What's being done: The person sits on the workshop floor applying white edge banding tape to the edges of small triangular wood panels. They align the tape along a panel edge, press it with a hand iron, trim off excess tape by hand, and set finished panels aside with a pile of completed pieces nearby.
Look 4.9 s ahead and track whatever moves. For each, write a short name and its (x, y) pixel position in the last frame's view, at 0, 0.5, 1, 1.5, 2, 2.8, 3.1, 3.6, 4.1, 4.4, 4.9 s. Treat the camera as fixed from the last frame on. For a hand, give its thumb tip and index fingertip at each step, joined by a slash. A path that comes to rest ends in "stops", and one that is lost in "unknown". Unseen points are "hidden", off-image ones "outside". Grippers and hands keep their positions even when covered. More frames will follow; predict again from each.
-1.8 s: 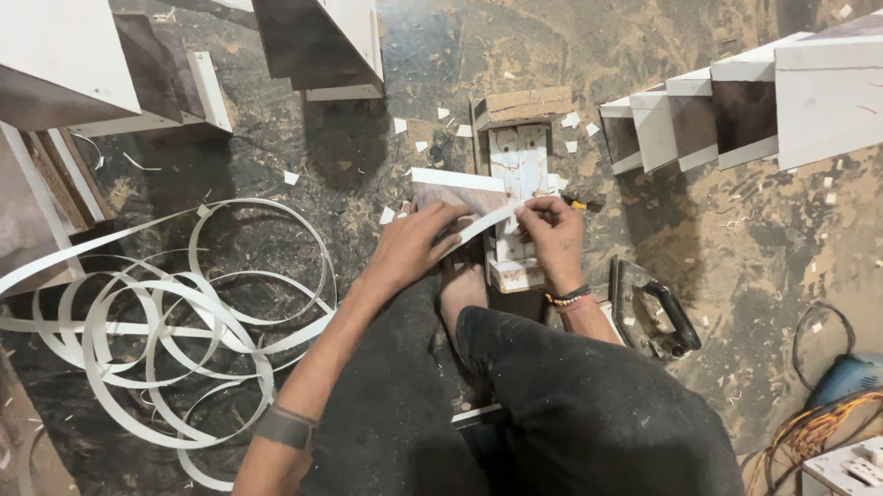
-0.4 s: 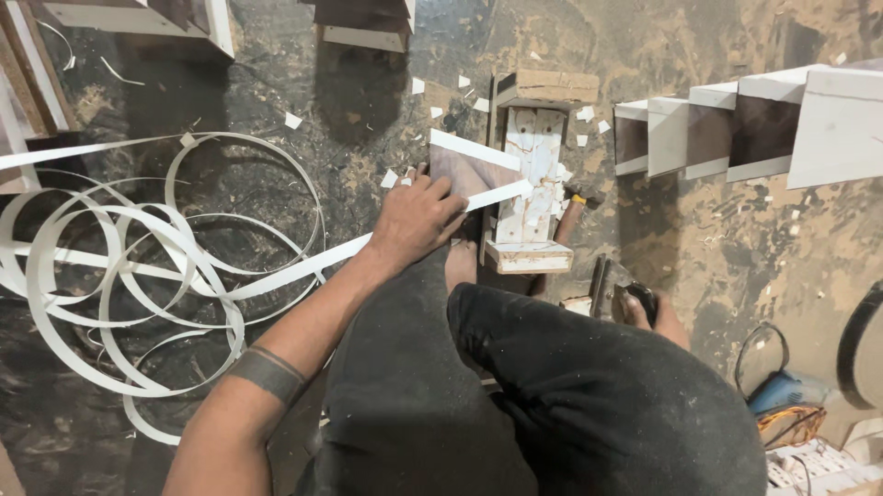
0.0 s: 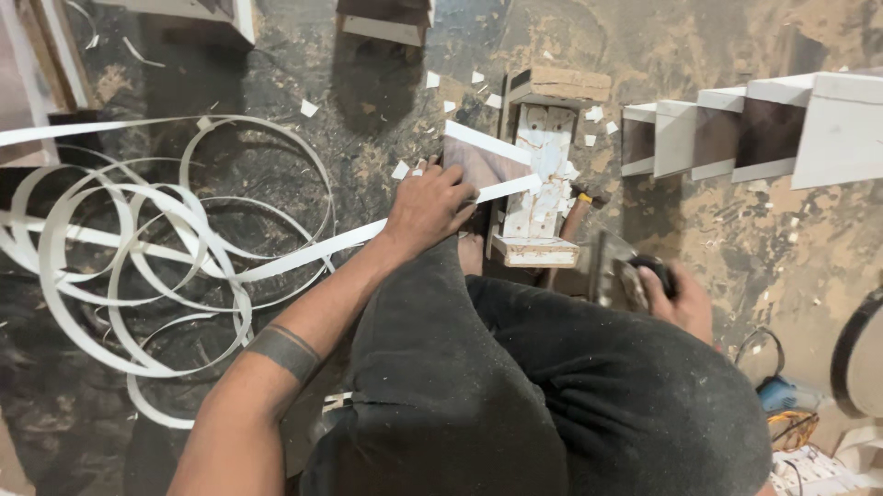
tapered wooden panel piece: (483, 161) (477, 158) (470, 156) (476, 149) (476, 149) (476, 149) (476, 149) (470, 143) (466, 161) (476, 165) (480, 161)
clothes iron with black handle: (632, 277) (540, 215) (511, 212) (478, 210) (467, 208) (467, 207) (466, 207) (474, 202) (532, 197) (591, 217) (620, 305)
left hand: (473, 210)/(467, 198) (470, 206)/(466, 193) (452, 212)/(451, 197) (435, 209)/(432, 193) (433, 206)/(428, 201) (420, 221)/(427, 213) (367, 205)/(368, 174) (429, 221)/(432, 202) (431, 210)/(430, 204) (443, 214)/(435, 203) (453, 206)/(451, 194)
right hand: (642, 273)/(649, 269) (544, 210)/(566, 198) (512, 203)/(535, 192) (473, 200)/(501, 192) (462, 198)/(491, 191) (460, 199)/(490, 193) (458, 199)/(487, 193) (468, 195)/(499, 190) (534, 180)/(563, 177) (591, 182)/(606, 183) (613, 290)/(624, 290)

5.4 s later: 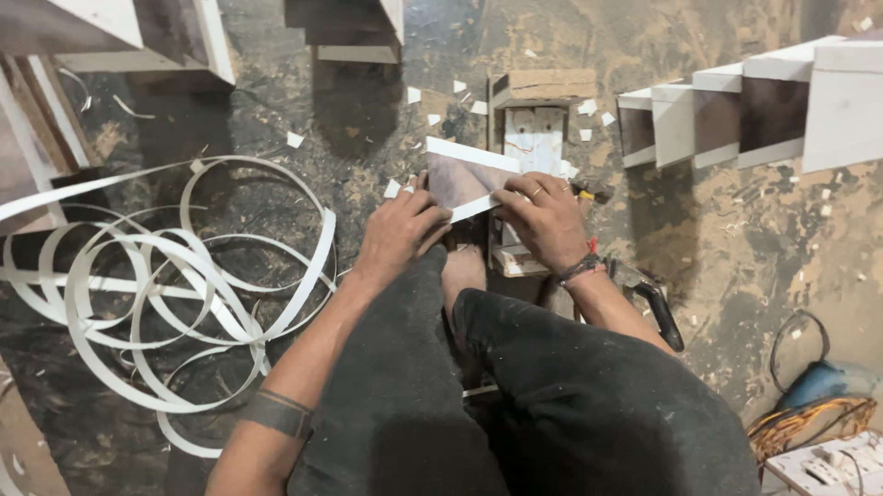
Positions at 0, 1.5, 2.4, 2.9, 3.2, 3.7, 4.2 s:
tapered wooden panel piece: (466, 179) (471, 179) (470, 179) (496, 168) (460, 178) (467, 183) (480, 175)
left hand: (447, 230)/(443, 215) (445, 220)/(436, 205) (446, 222)/(437, 208) (443, 219)/(436, 210) (439, 219)/(436, 204) (435, 234)/(435, 215) (439, 205)/(439, 176)
right hand: (502, 213)/(501, 194) (538, 167)/(527, 172) (546, 180)/(532, 177) (405, 177)/(408, 125) (479, 128)/(482, 123) (514, 208)/(523, 183) (529, 176)/(527, 181)

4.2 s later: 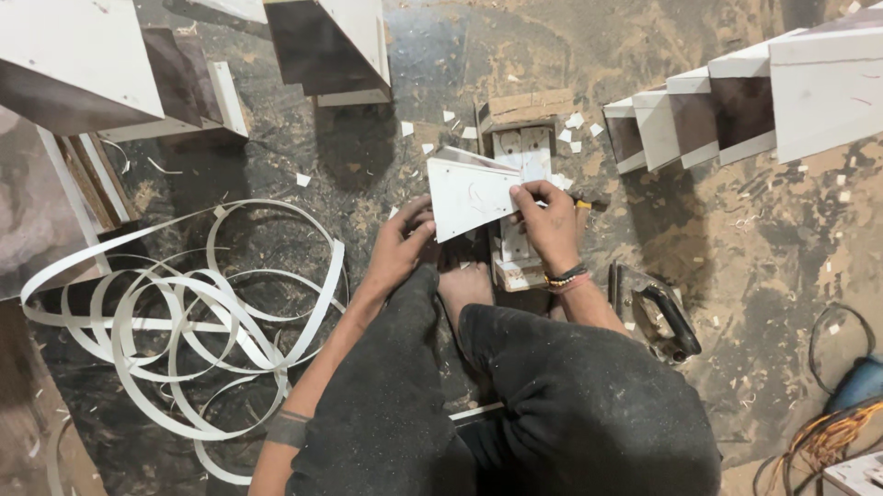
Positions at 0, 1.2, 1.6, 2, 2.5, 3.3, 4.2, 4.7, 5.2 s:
tapered wooden panel piece: (470, 194) (453, 203) (453, 203) (453, 203) (453, 203) (467, 199) stops
clothes iron with black handle: (653, 314) (653, 314) (653, 314) (653, 314) (653, 314) (653, 314) (653, 314) (647, 310) (570, 234)
coil of white edge banding tape: (196, 331) (180, 320) (204, 301) (218, 271) (198, 259) (185, 241) (188, 246) (180, 258) (181, 257)
left hand: (433, 226)/(432, 199) (350, 246)/(336, 203) (406, 240)/(406, 204) (148, 207)/(137, 201) (54, 267)/(38, 201) (450, 187)/(457, 172) (459, 184)/(465, 172) (457, 187)/(465, 175) (462, 182)/(469, 175)
right hand: (516, 191)/(516, 196) (480, 219)/(474, 207) (508, 208)/(511, 210) (532, 196)/(535, 200) (501, 192)/(500, 195) (500, 186)/(522, 155) (523, 190)/(535, 167) (679, 301)/(671, 317) (587, 221)/(592, 216)

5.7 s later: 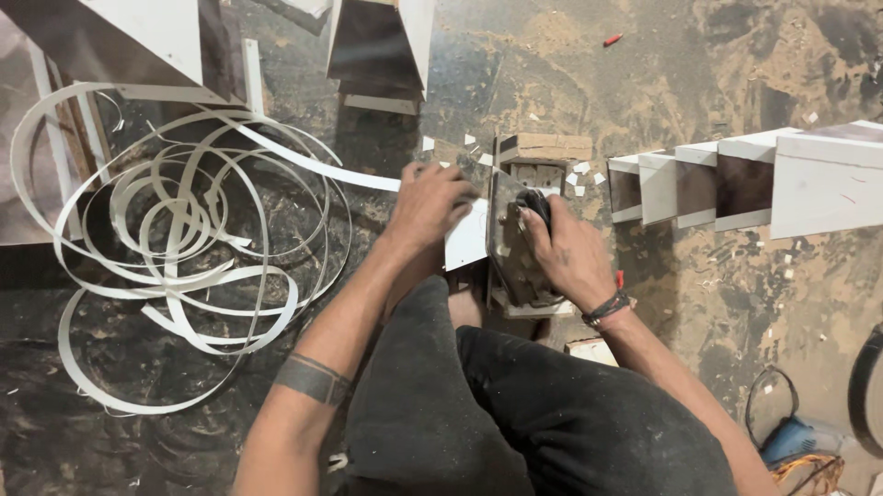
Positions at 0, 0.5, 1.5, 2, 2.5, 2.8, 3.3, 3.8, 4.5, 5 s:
tapered wooden panel piece: (469, 237) (453, 251) (453, 251) (453, 251) (453, 251) (456, 233) (482, 232) stops
clothes iron with black handle: (526, 234) (479, 206) (481, 206) (480, 207) (480, 207) (497, 214) (587, 260) (632, 345) stops
left hand: (473, 212)/(476, 199) (435, 196)/(435, 184) (443, 183)/(443, 172) (420, 198)/(439, 179) (402, 212)/(406, 191) (443, 195)/(444, 177) (453, 202)/(454, 190) (456, 212)/(458, 192) (462, 209)/(461, 183) (466, 206)/(466, 182)
right hand: (527, 213)/(545, 214) (481, 181)/(502, 185) (483, 183)/(508, 175) (481, 185)/(509, 175) (479, 184)/(507, 177) (498, 195)/(524, 188) (591, 243)/(613, 228) (634, 336)/(648, 332) (544, 219)/(544, 218) (507, 217)/(512, 206)

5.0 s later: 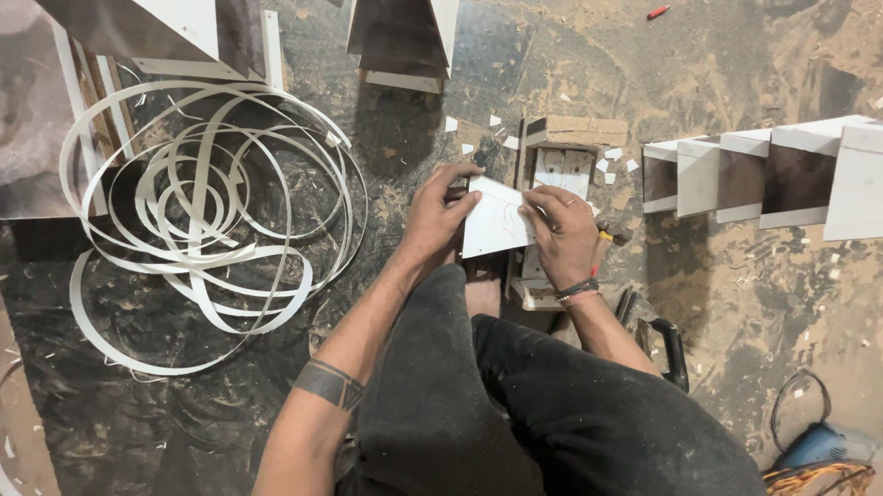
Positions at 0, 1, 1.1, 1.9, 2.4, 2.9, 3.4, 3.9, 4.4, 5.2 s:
left hand: (480, 194)/(481, 169) (477, 185)/(477, 173) (477, 185)/(479, 171) (475, 192)/(473, 180) (466, 190)/(466, 180) (467, 189)/(467, 182) (474, 194)/(477, 186) (474, 194)/(477, 188) (473, 194)/(475, 188) (336, 117)/(344, 106)
right hand: (523, 208)/(529, 196) (517, 204)/(525, 198) (516, 203)/(525, 197) (538, 208)/(541, 204) (479, 152)/(495, 168) (517, 157)/(513, 183) (566, 211)/(556, 219) (557, 224)/(552, 229) (571, 225)/(578, 236) (558, 237)/(561, 247)

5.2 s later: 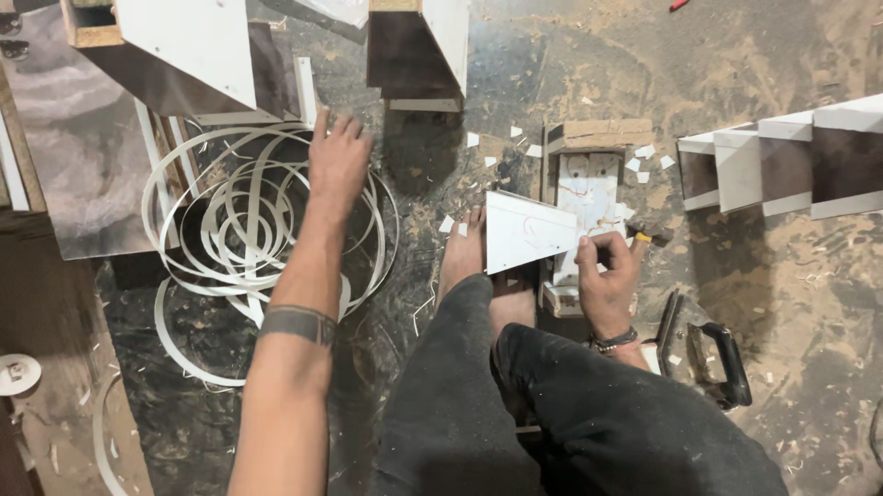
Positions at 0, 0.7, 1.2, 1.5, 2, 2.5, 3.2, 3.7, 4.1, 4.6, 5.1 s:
tapered wooden panel piece: (526, 230) (526, 230) (530, 216) (523, 219) (530, 218) (530, 220) (531, 222) (531, 218) (529, 216) (518, 214) (514, 223)
clothes iron with black handle: (704, 351) (704, 351) (704, 351) (704, 351) (704, 351) (704, 351) (704, 344) (617, 291) (595, 283) (542, 275) (567, 279)
coil of white edge banding tape: (255, 241) (320, 262) (314, 281) (314, 275) (320, 276) stops
left hand: (360, 144)/(367, 133) (508, 280)/(515, 252) (487, 268)/(510, 236) (474, 271)/(498, 242) (506, 264)/(520, 241) (514, 260)/(523, 246) (520, 264)/(518, 252) (519, 261)/(521, 251) (515, 257)/(520, 250) (492, 269)/(482, 255) (488, 270)/(482, 266)
right hand: (583, 241)/(587, 251) (562, 258)/(563, 252) (588, 235)/(587, 228) (572, 247)/(577, 234) (564, 253)/(574, 239) (635, 275)/(646, 258) (715, 343)/(728, 338) (617, 276)/(633, 265) (591, 272)/(612, 260) (530, 260)/(556, 247) (560, 266)/(585, 254)

